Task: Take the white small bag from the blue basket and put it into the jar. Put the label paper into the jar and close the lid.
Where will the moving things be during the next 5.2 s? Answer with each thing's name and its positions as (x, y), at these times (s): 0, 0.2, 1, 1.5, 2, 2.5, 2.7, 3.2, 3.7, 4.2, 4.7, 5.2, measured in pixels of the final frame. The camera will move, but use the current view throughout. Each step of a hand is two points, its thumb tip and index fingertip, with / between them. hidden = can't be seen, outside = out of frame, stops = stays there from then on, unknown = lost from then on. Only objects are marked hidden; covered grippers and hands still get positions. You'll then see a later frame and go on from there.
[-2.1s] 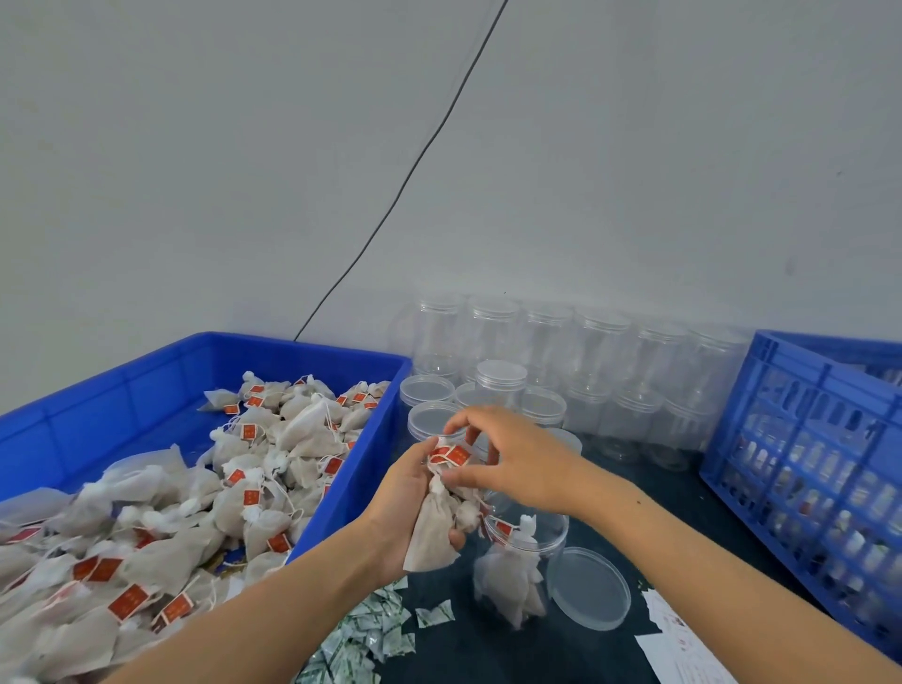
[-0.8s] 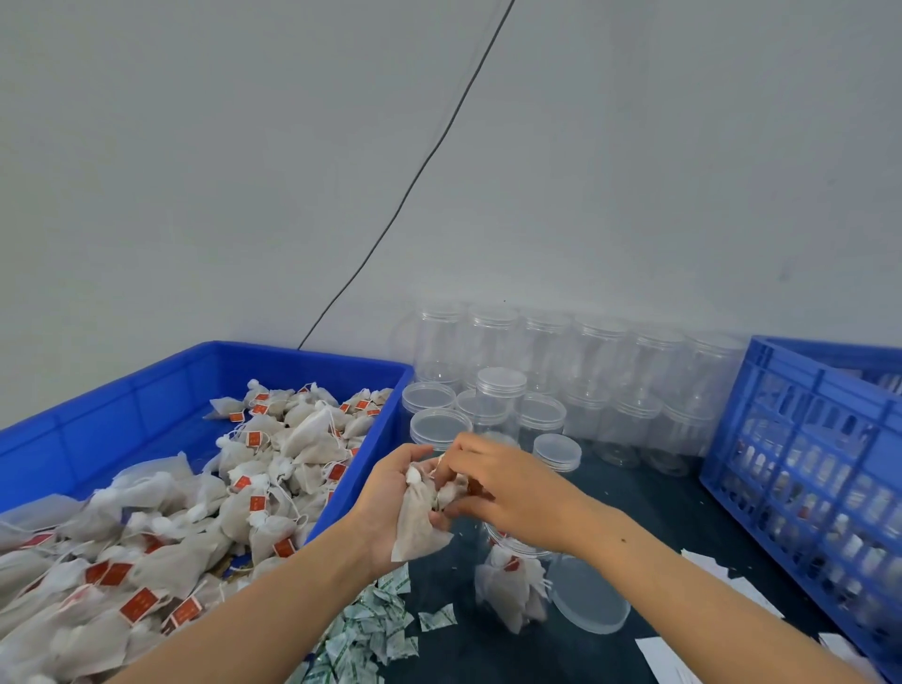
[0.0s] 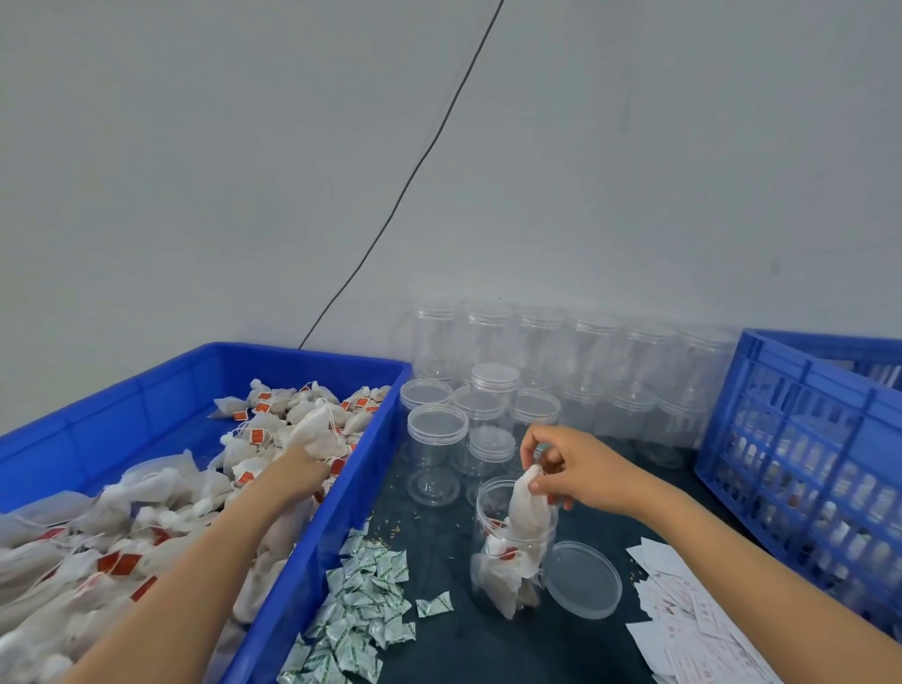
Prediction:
clear plastic jar: (512, 547) (512, 547) (512, 547) (512, 547) (512, 547) (512, 547) (512, 547) (512, 547) (517, 548) (520, 547) (516, 549) (539, 545)
small white tea bag: (530, 503) (519, 506) (514, 537) (514, 537) hidden hidden hidden hidden hidden hidden hidden hidden
few white tea bags with red tags: (318, 440) (323, 422) hidden hidden hidden hidden hidden hidden hidden hidden hidden hidden
small green sachet: (434, 605) (434, 605) (437, 604) (441, 607) (453, 518) (517, 473) (522, 475) hidden hidden hidden hidden hidden
white label paper: hidden hidden hidden hidden hidden hidden hidden hidden hidden (656, 553) (655, 558) (564, 494)
left hand: (319, 469)/(318, 485) (339, 434)/(343, 442) (437, 603)/(420, 584) (414, 591)/(422, 587) (447, 534)/(438, 520) (509, 493)/(496, 475) (520, 480)/(513, 476) (504, 479)/(527, 491) (513, 508)/(527, 520) (549, 549)/(526, 467) (541, 562)/(516, 481) (570, 581)/(549, 486)
right hand: (530, 484)/(527, 468) (521, 484)/(514, 479) (548, 460)/(523, 478) (635, 509)/(601, 509) (486, 518)/(510, 546) (527, 466)/(523, 493) (545, 441)/(526, 462) (544, 467)/(520, 481) (672, 481)/(649, 483) (664, 578)/(642, 538) (650, 552)/(653, 554) (546, 493)/(553, 485)

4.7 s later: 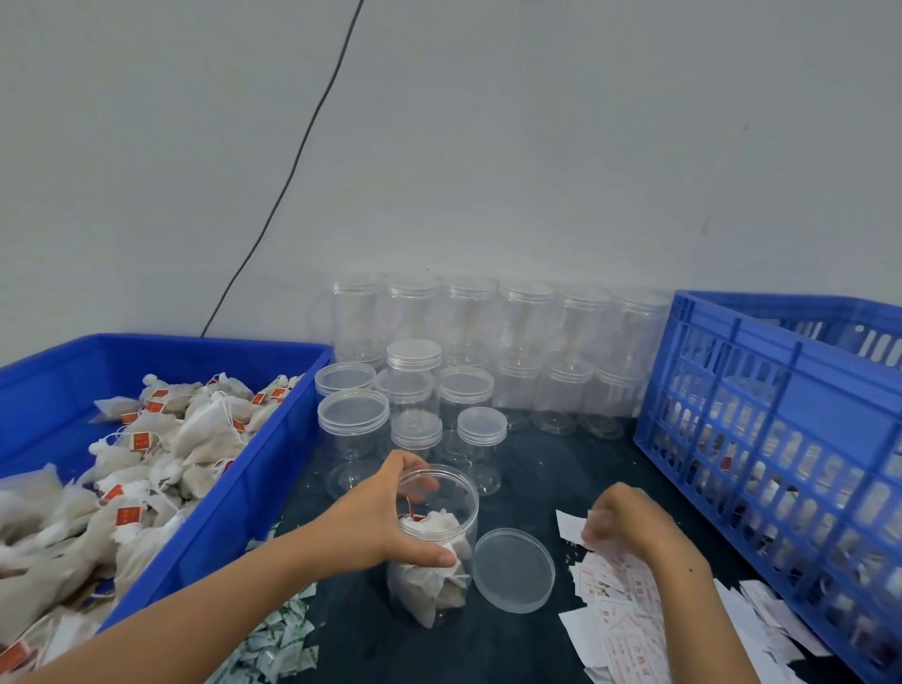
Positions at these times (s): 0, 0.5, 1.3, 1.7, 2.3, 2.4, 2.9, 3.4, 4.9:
clear plastic jar: (433, 547) (456, 541) (443, 528) (437, 515) (456, 515) (448, 507) (448, 493) (426, 496) (450, 502)
clear round jar lid: (513, 570) (513, 570) (513, 570) (512, 562) (494, 430) (472, 437) (464, 392) (463, 389) (476, 415)
white label paper: (592, 536) (479, 481) (438, 522) (433, 511) (456, 514) (453, 506) hidden hidden hidden
left hand: (457, 561)/(436, 469) (490, 579)/(468, 472) (479, 562)/(445, 457) (472, 544)/(433, 448) (467, 560)/(454, 460) (466, 556)/(445, 456) (461, 480)/(449, 411) (418, 399)/(473, 433) (478, 462)/(466, 443)
right hand: (587, 530)/(590, 532) (460, 482)/(465, 472) (464, 436)/(483, 431) (490, 611)/(496, 511) (471, 421)/(519, 413) (454, 436)/(493, 426) (486, 412)/(488, 400) (502, 416)/(480, 399) (459, 415)/(450, 414)

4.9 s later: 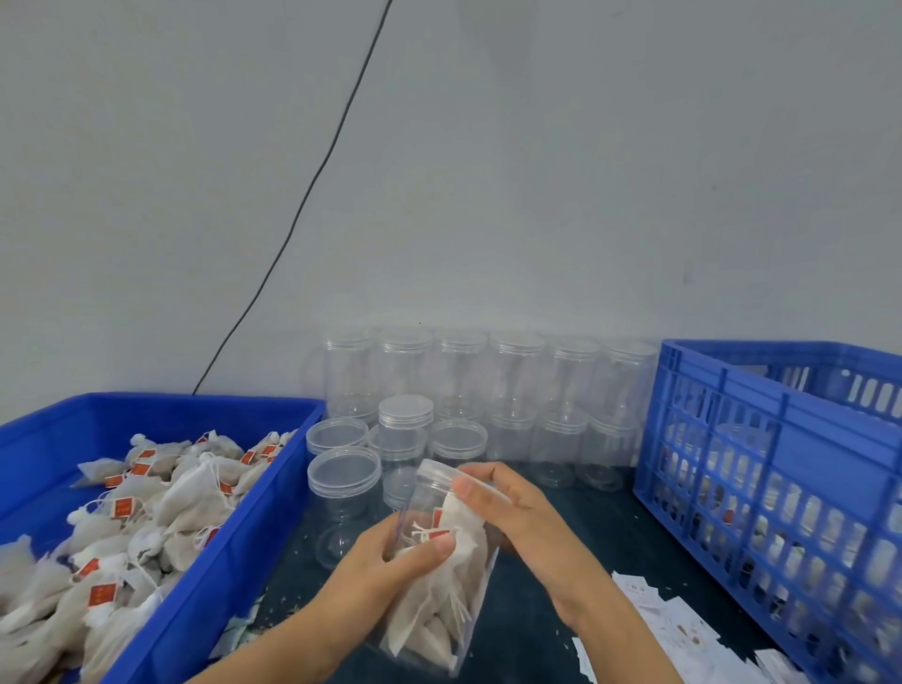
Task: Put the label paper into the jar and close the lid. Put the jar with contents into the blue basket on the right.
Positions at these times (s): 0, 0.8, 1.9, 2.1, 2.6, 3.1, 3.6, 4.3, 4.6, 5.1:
clear plastic jar: (441, 575) (441, 583) (446, 579) (452, 575) (446, 576) (431, 548) (580, 478) (831, 284) (776, 378) (723, 384)
clear round jar lid: (464, 485) (472, 478) (460, 479) (470, 475) (461, 481) (461, 494) (590, 394) (847, 214) (783, 334) (726, 358)
left hand: (469, 531)/(458, 507) (429, 582)/(480, 561) (460, 540)/(468, 517) (473, 537)/(464, 492) (471, 541)/(451, 493) (480, 595)/(432, 478) (653, 499)/(560, 414) (829, 272)/(803, 208) (727, 331)/(745, 324) (730, 338)/(704, 363)
right hand: (448, 481)/(440, 478) (480, 488)/(435, 470) (456, 498)/(451, 464) (461, 497)/(458, 454) (443, 500)/(452, 460) (416, 489)/(460, 423) (551, 434)/(577, 354) (790, 257)/(827, 201) (739, 356)/(772, 312) (718, 383)/(721, 349)

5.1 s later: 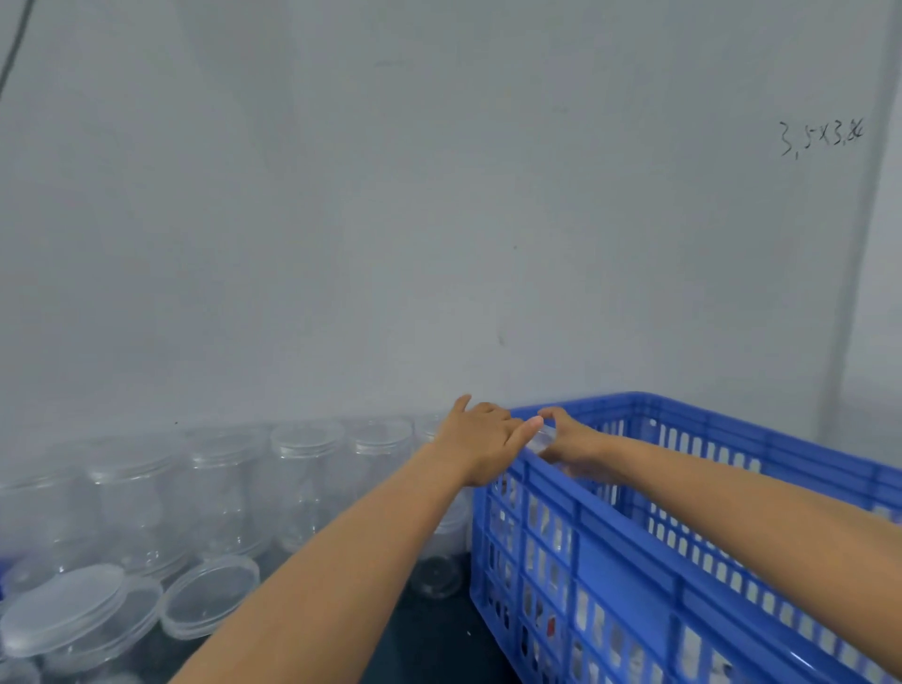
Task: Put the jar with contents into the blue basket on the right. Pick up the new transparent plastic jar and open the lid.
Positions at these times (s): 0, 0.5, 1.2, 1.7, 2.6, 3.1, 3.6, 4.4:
clear plastic jar: (541, 458) (535, 479) stops
left hand: (531, 418)/(517, 441) (489, 437)/(488, 399) outside outside outside outside outside outside
right hand: (534, 461)/(539, 416) (551, 419)/(553, 406) outside outside (143, 520)/(81, 509) (62, 574)/outside outside outside

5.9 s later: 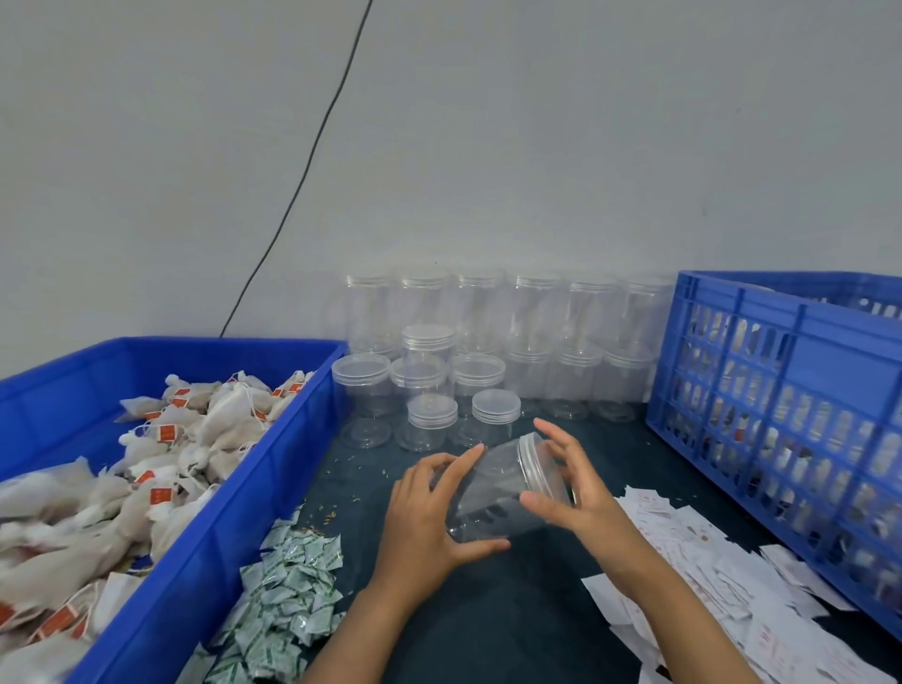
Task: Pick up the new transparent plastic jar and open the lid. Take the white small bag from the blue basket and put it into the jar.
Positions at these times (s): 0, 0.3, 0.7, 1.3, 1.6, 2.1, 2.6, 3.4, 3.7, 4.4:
clear plastic jar: (496, 494) (492, 494) (494, 496) (462, 479) (451, 499) stops
clear round jar lid: (543, 477) (536, 474) (542, 481) (550, 472) (542, 498) (521, 522) stops
bunch of white tea bags: hidden hidden hidden hidden hidden hidden (154, 500) (162, 491) (144, 488) (170, 423)
left hand: (511, 544)/(481, 446) (508, 545)/(476, 446) (509, 548)/(479, 446) (476, 528)/(447, 446) (472, 549)/(445, 482) (457, 554)/(441, 488) (414, 544)/(384, 472) (179, 525)/(166, 474) (185, 517)/(168, 493) (159, 421)/(176, 429)
right hand: (510, 497)/(532, 419) (516, 471)/(531, 420) (522, 480)/(538, 414) (514, 518)/(512, 435) (510, 516)/(555, 477) (494, 543)/(534, 506) (497, 526)/(527, 488) (264, 412)/(235, 420) (159, 478)/(160, 462) (181, 438)/(180, 423)

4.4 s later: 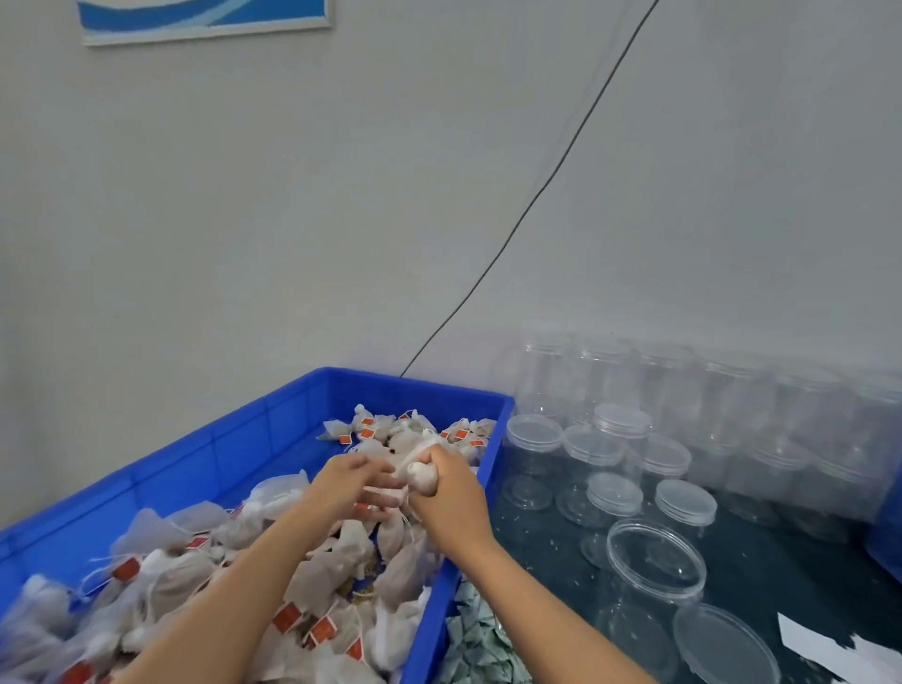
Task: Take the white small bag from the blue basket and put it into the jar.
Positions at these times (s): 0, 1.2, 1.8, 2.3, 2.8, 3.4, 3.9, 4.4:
bunch of white tea bags: (409, 477) (388, 479) (424, 470) (541, 452) (655, 500) (591, 487) (603, 496) (598, 493)
small white tea bag: hidden hidden hidden hidden (687, 489) (668, 513) (642, 624) (642, 624)
small white tea bag: hidden hidden hidden hidden hidden hidden (616, 496) (650, 494)
left hand: (385, 464)/(393, 473) (380, 460)/(375, 448) (443, 425)/(461, 443) (557, 431)/(558, 427) (637, 447)/(679, 476) (596, 465)/(583, 459) (612, 479)/(609, 473) (604, 461)/(601, 453)
right hand: (407, 487)/(409, 475) (402, 487)/(407, 476) (425, 430)/(425, 423) (540, 464)/(544, 418) (659, 490)/(669, 483) (670, 521)/(688, 517) (649, 488)/(651, 481) (647, 460)/(653, 460)

